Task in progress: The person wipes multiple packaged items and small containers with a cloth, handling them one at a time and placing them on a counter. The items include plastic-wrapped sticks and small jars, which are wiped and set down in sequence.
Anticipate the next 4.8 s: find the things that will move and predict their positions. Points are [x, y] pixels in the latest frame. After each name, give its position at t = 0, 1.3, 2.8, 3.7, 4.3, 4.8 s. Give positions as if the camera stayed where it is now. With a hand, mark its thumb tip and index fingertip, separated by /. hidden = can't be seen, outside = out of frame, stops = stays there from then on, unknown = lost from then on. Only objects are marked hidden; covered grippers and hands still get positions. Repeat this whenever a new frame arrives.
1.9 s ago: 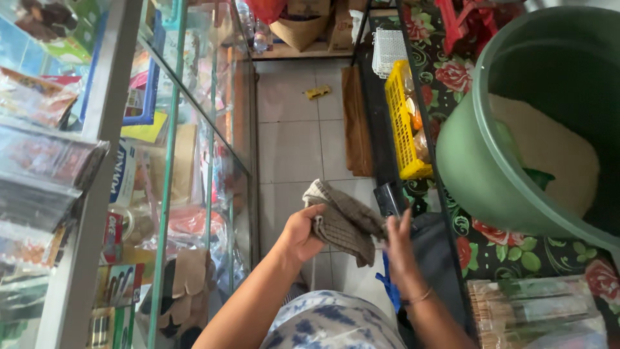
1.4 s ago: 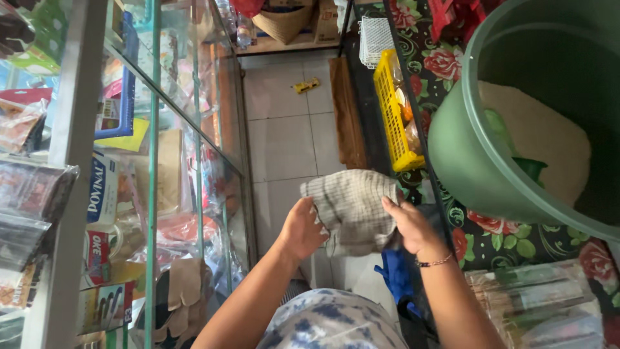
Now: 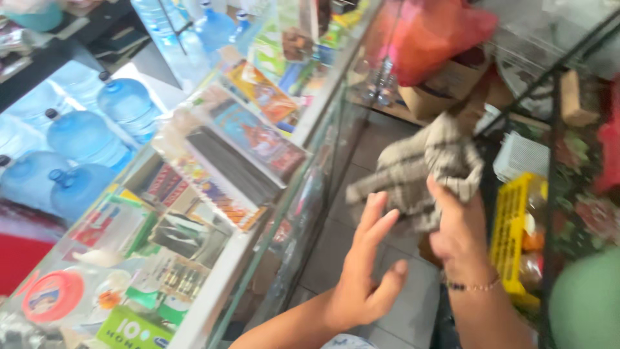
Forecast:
checkered cloth: [421, 173] [384, 230] [516, 343] [489, 336] [482, 345] outside
orange incense packet: [263, 92] [348, 173] [444, 268] [431, 315] [425, 324] [411, 272]
left hand: [399, 267]/[392, 214] [342, 215]/[310, 166] [448, 240]/[460, 242] [447, 293]/[469, 306] [442, 312]/[446, 322] [410, 229]/[431, 239]
right hand: [431, 181]/[440, 157] [377, 248]/[393, 209] [449, 343]/[451, 331] [510, 328]/[518, 312] [484, 321]/[499, 317] [480, 340]/[464, 335]

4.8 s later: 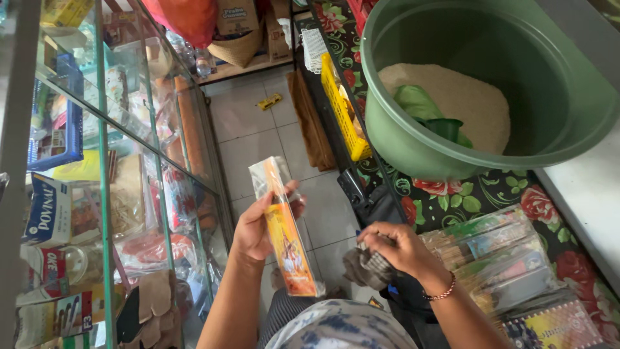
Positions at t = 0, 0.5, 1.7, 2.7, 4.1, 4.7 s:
checkered cloth: [369, 267] [391, 211] [364, 225] [328, 201] [397, 258] [403, 265]
orange incense packet: [286, 228] [306, 243] [316, 228] [335, 181] [386, 222] hidden
left hand: [266, 193]/[289, 189] [296, 202]/[321, 198] [323, 208]/[328, 210] [284, 171]/[340, 171] [336, 193]/[356, 179] [413, 252]/[427, 255]
right hand: [369, 236]/[360, 240] [349, 231]/[340, 217] [367, 187]/[367, 182] [330, 206]/[333, 173] [414, 234]/[409, 225] [410, 267]/[410, 262]

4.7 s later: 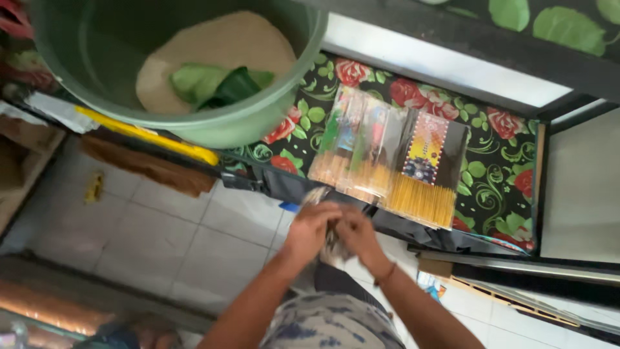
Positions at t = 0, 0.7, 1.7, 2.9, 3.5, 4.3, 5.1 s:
checkered cloth: [327, 228] [333, 217] outside outside outside outside outside
left hand: [323, 213]/[333, 206] [295, 238]/[296, 228] outside outside outside outside outside
right hand: [335, 221]/[332, 217] [337, 188]/[323, 196] outside outside outside outside outside

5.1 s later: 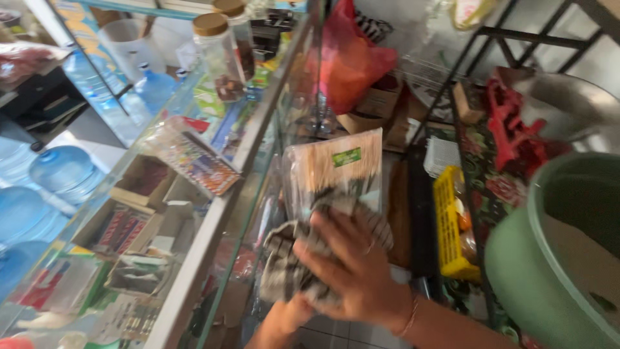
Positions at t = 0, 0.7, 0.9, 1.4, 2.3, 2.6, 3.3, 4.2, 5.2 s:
checkered cloth: [315, 250] [477, 177] [428, 265] [432, 261] [522, 270] [502, 267] [504, 214] [503, 236] [435, 297]
blue twin incense packet: [334, 194] [429, 250] [420, 200] [428, 193] [481, 210] [505, 197] [476, 228] [475, 214] [476, 197]
left hand: [316, 260]/[334, 249] [399, 257]/[418, 237] [390, 223]/[404, 209] [395, 202]/[425, 208] [441, 202]/[458, 195] [475, 235]/[465, 187] [448, 229]/[472, 225] [446, 211]/[472, 212] [439, 192]/[478, 199]
right hand: [296, 288]/[289, 238] [465, 203]/[484, 171] [400, 288]/[411, 244] [408, 273]/[425, 232] [495, 265]/[497, 251] [484, 263]/[505, 254] [478, 220]/[509, 182] [478, 245]/[490, 224] [423, 307]/[436, 276]

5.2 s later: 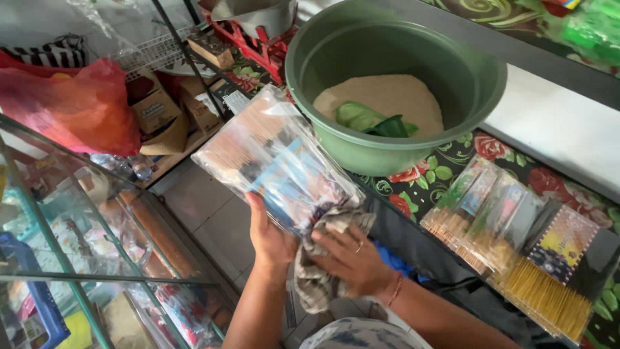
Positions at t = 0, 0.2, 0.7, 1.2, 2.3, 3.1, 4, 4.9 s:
checkered cloth: [325, 260] [337, 245] [406, 258] outside outside outside [461, 256] outside
blue twin incense packet: [279, 167] [290, 167] [353, 201] [451, 288] [546, 250] [546, 251] hidden hidden
left hand: [248, 194]/[282, 166] [257, 195]/[288, 171] [313, 216]/[314, 190] [412, 280]/[444, 297] [470, 289]/[495, 266] [470, 288]/[489, 265] [386, 285]/[373, 254] outside
right hand: [325, 274]/[312, 246] [332, 281]/[323, 236] [409, 252]/[414, 227] [480, 317]/[453, 299] [547, 291]/[538, 288] [525, 308]/[547, 293] [493, 249]/[471, 235] outside

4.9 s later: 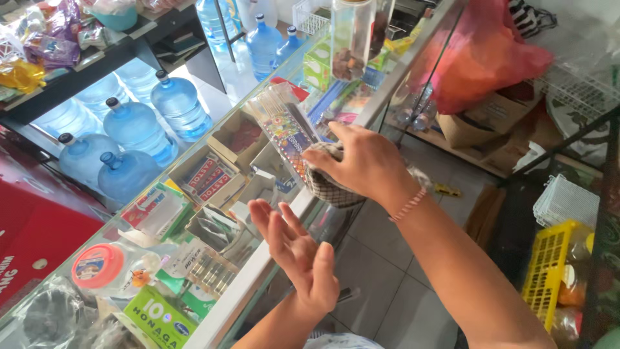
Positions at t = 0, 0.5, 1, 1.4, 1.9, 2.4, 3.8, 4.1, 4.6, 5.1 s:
checkered cloth: [337, 179] [334, 183] [341, 186] [369, 225] [403, 250] [555, 266] outside outside outside outside
bunch of purple floral and pink incense packets: [286, 131] [245, 164] [271, 117] [281, 157] [359, 155] [446, 208] [562, 280] stops
left hand: [324, 245]/[270, 213] [287, 219]/[244, 181] [295, 215]/[255, 177] [321, 201]/[301, 173] [374, 219]/[356, 184] [446, 252]/[445, 229] [531, 324]/[539, 306] [554, 327]/[546, 277] [559, 295]/[571, 296] [553, 309]/[571, 307]
right hand: [305, 155]/[332, 123] [298, 193]/[293, 162] [311, 153]/[317, 149] [346, 192]/[340, 184] [398, 219]/[399, 208] outside/[603, 256] outside/[603, 343] [536, 345]/[539, 331] outside/[563, 343] [573, 346]/outside

